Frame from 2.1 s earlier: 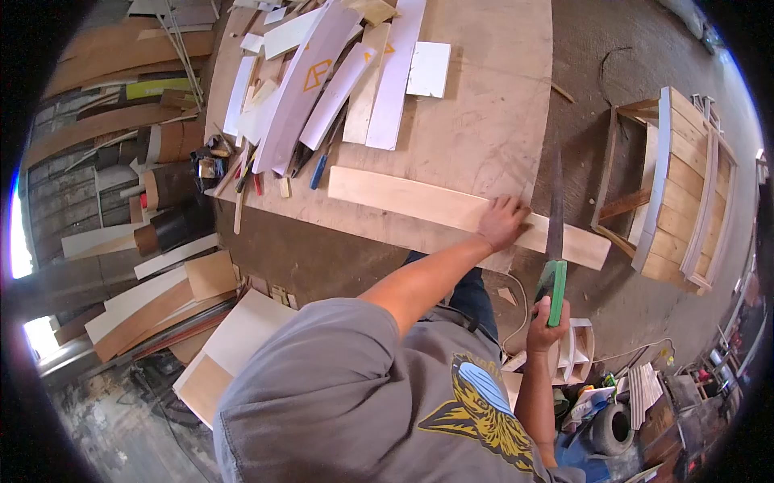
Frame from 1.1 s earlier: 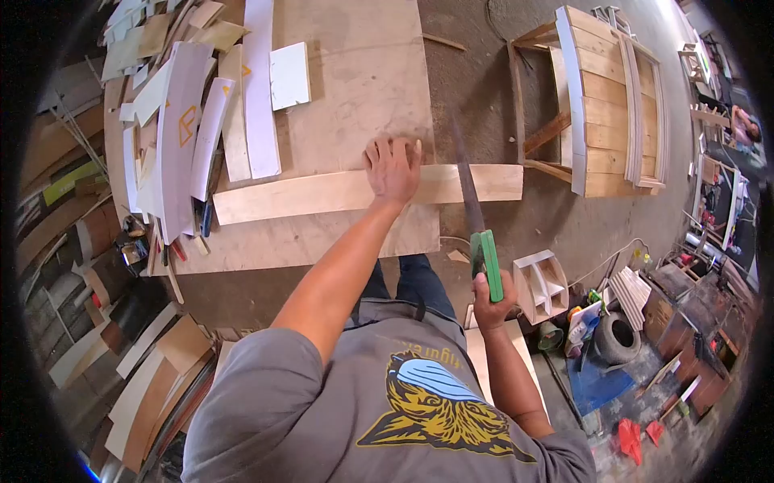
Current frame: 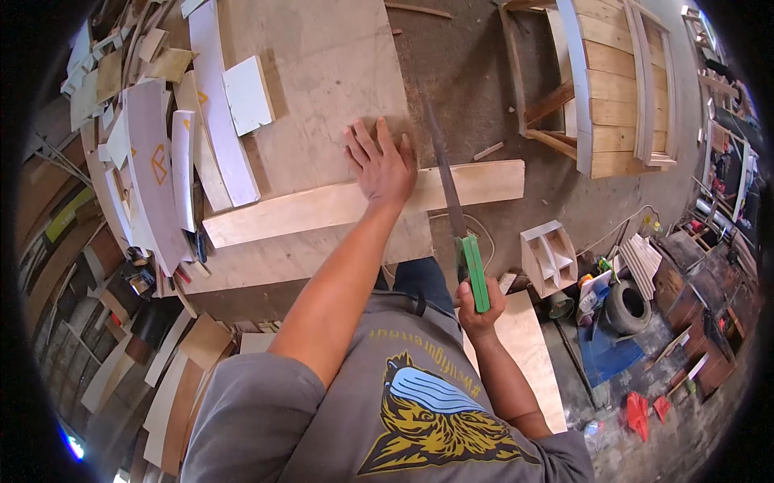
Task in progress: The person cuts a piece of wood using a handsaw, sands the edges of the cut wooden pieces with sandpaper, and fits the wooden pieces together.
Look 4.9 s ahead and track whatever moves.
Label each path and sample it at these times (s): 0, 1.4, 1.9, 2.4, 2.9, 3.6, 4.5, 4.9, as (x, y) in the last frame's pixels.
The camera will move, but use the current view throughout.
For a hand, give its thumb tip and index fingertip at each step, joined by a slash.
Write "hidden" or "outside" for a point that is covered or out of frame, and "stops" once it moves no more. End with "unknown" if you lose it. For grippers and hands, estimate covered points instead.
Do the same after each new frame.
handsaw with green handle: (458, 225) (452, 236) (454, 248) (449, 232) (453, 257) (452, 228) (468, 261) (462, 230)
right hand: (465, 282)/(468, 283) (449, 290)/(457, 291) (452, 296)/(460, 299) (447, 287)/(454, 288) (446, 291)/(454, 292) (454, 276)/(456, 278) (477, 315)/(477, 323) (470, 286)/(470, 295)

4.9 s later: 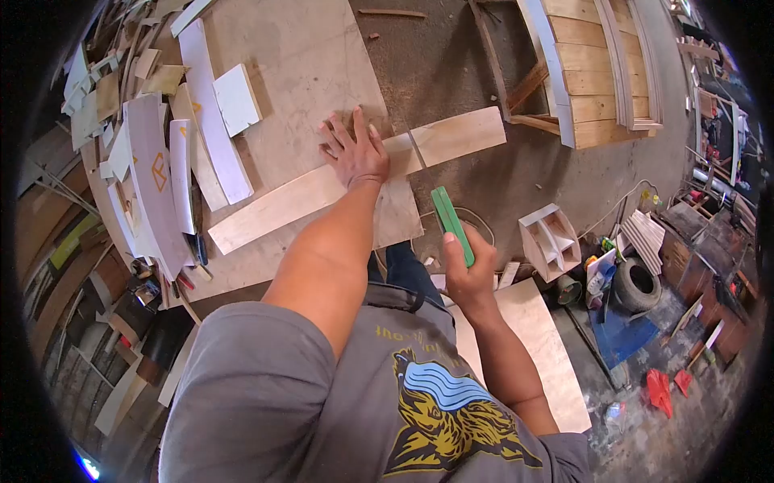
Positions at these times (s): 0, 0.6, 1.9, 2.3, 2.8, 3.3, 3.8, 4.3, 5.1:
handsaw with green handle: (435, 188) (429, 165) (423, 155) (415, 135) (437, 195) (418, 142) (439, 196) (414, 132) (428, 173)
right hand: (450, 242)/(454, 254) (445, 211)/(446, 222) (435, 199)/(439, 210) (428, 174)/(429, 184) (452, 244)/(448, 246) (429, 182)/(429, 193) (456, 244)/(450, 252) (433, 177)/(431, 187) (444, 221)/(440, 228)

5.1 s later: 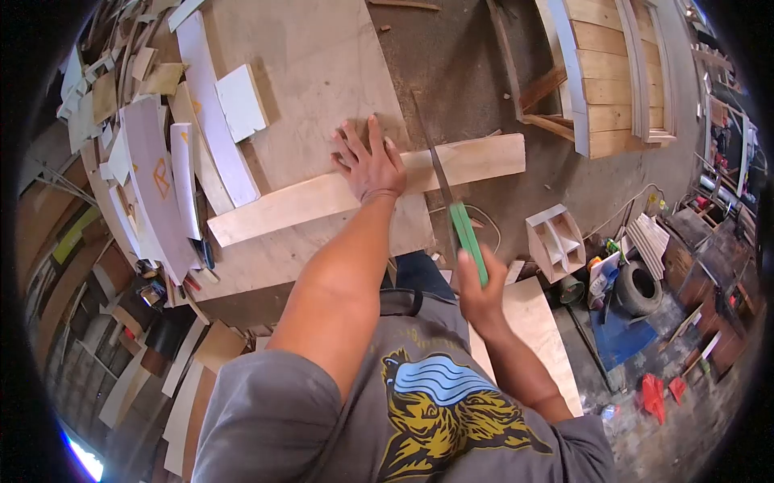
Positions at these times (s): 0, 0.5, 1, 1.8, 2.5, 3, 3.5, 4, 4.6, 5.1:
handsaw with green handle: (449, 198) (441, 171) (454, 215) (445, 189) (440, 164) (452, 206) (438, 158) (441, 166) (461, 172) (478, 197)
long wooden plank with one white face: (366, 184) (371, 184) (369, 183) (368, 185) (370, 182) (367, 183) (367, 184) (370, 185) (370, 194) (369, 200)
left hand: (388, 143)/(372, 117) (389, 146)/(372, 120) (387, 143)/(371, 117) (388, 144)/(371, 117) (390, 148)/(373, 121) (388, 144)/(372, 118) (390, 150)/(374, 122) (392, 145)/(376, 120) (416, 196)/(393, 158) (414, 204)/(401, 175)
right hand: (463, 250)/(457, 255) (454, 222)/(450, 222) (469, 268)/(466, 279) (456, 244)/(455, 252) (449, 210)/(446, 219) (467, 257)/(464, 268) (446, 205)/(445, 214) (436, 204)/(444, 208) (467, 222)/(469, 224) (478, 255)/(480, 257)

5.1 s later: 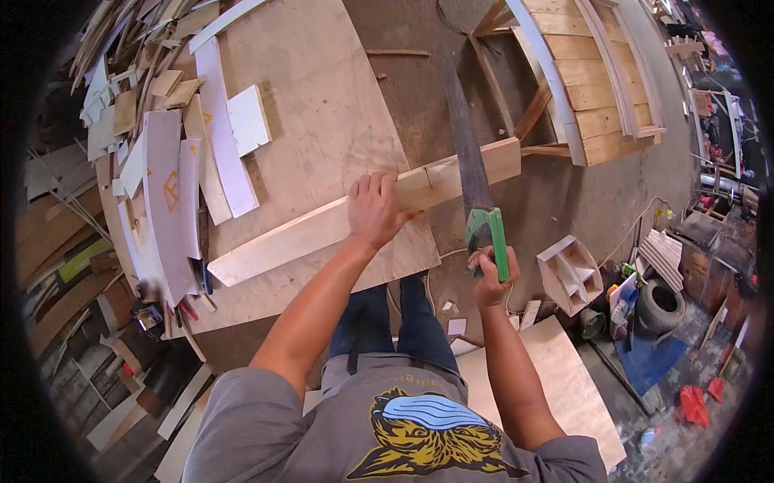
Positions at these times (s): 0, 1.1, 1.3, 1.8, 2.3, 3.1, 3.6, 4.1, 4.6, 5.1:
handsaw with green handle: (476, 193) (488, 239) (487, 239) (487, 246) (483, 239) (474, 276) (475, 281) (470, 274) (464, 236) (463, 223)
long wooden plank with one white face: (366, 208) (391, 231) (390, 234) (392, 240) (370, 228) (372, 220) (370, 217) (375, 215) (382, 209) (380, 208)
left hand: (413, 212)/(396, 178) (388, 239)/(402, 214) (389, 245)/(403, 214) (391, 250)/(415, 219) (401, 221)/(394, 200) (408, 223)/(390, 185) (388, 174)/(360, 154) (382, 167)/(359, 150) stops
right hand: (486, 256)/(487, 258) (479, 314)/(483, 312) (480, 311)/(481, 312) (481, 318)/(484, 316) (491, 300)/(492, 303) (486, 334)/(497, 319) (485, 341)/(499, 326) (472, 335)/(484, 323) (470, 303)/(485, 304) (476, 275)/(483, 295)

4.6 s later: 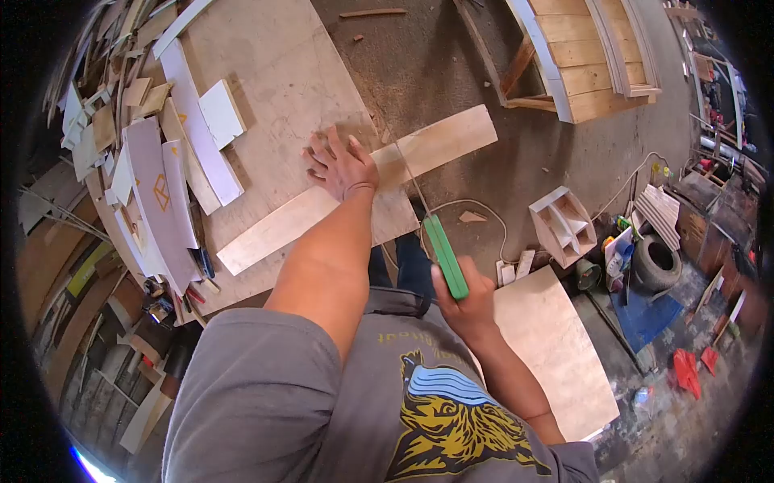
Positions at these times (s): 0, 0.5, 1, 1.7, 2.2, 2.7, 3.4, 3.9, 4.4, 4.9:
handsaw with green handle: (427, 213) (427, 200) (402, 157) (443, 180) (478, 224) (441, 221) (431, 217) (429, 216) (429, 220) (430, 237)
long wooden plank with one white face: (357, 182) (354, 182) (346, 188) (345, 197) (341, 184) stops
left hand: (355, 142)/(332, 129) (358, 141)/(330, 126) (361, 141)/(332, 127) (374, 203)/(368, 174) (359, 160)/(356, 154) (369, 171)/(361, 154) (371, 154)/(358, 149) (365, 147)/(354, 147) stops
right hand: (434, 277)/(449, 276) (439, 251)/(448, 267) (405, 199)/(418, 215) (460, 243)/(451, 243) (485, 289)/(473, 286) (454, 270)/(452, 268) (448, 263)/(447, 261) (442, 264)/(442, 259) (446, 269)/(446, 271) (445, 283)/(445, 285)

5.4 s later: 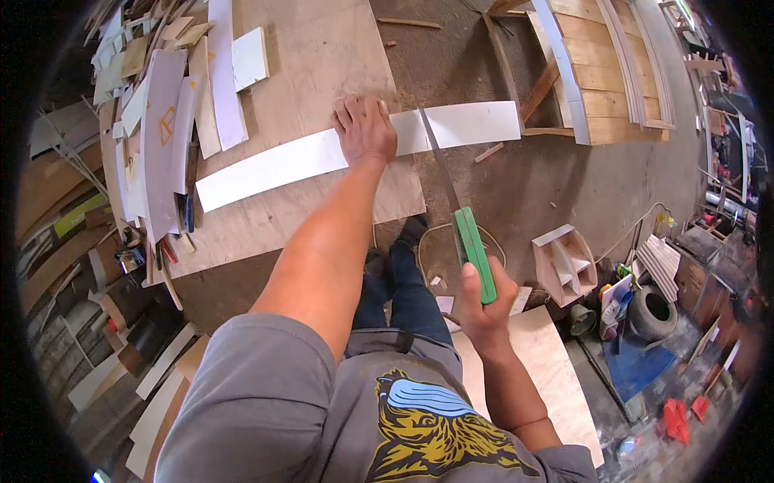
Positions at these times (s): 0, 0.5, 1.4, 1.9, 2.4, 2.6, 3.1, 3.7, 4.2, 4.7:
handsaw with green handle: (455, 202) (440, 143) (424, 92) (438, 131) (429, 111) (427, 105) (440, 137) (432, 127) (416, 90) (435, 135)
right hand: (465, 257)/(467, 269) (445, 198)/(452, 215) (435, 138)/(436, 148) (454, 171)/(456, 190) (445, 158)/(446, 174) (448, 144)/(444, 160) (454, 180)/(458, 197) (451, 176)/(456, 200) (425, 129)/(428, 142) (452, 182)/(455, 204)

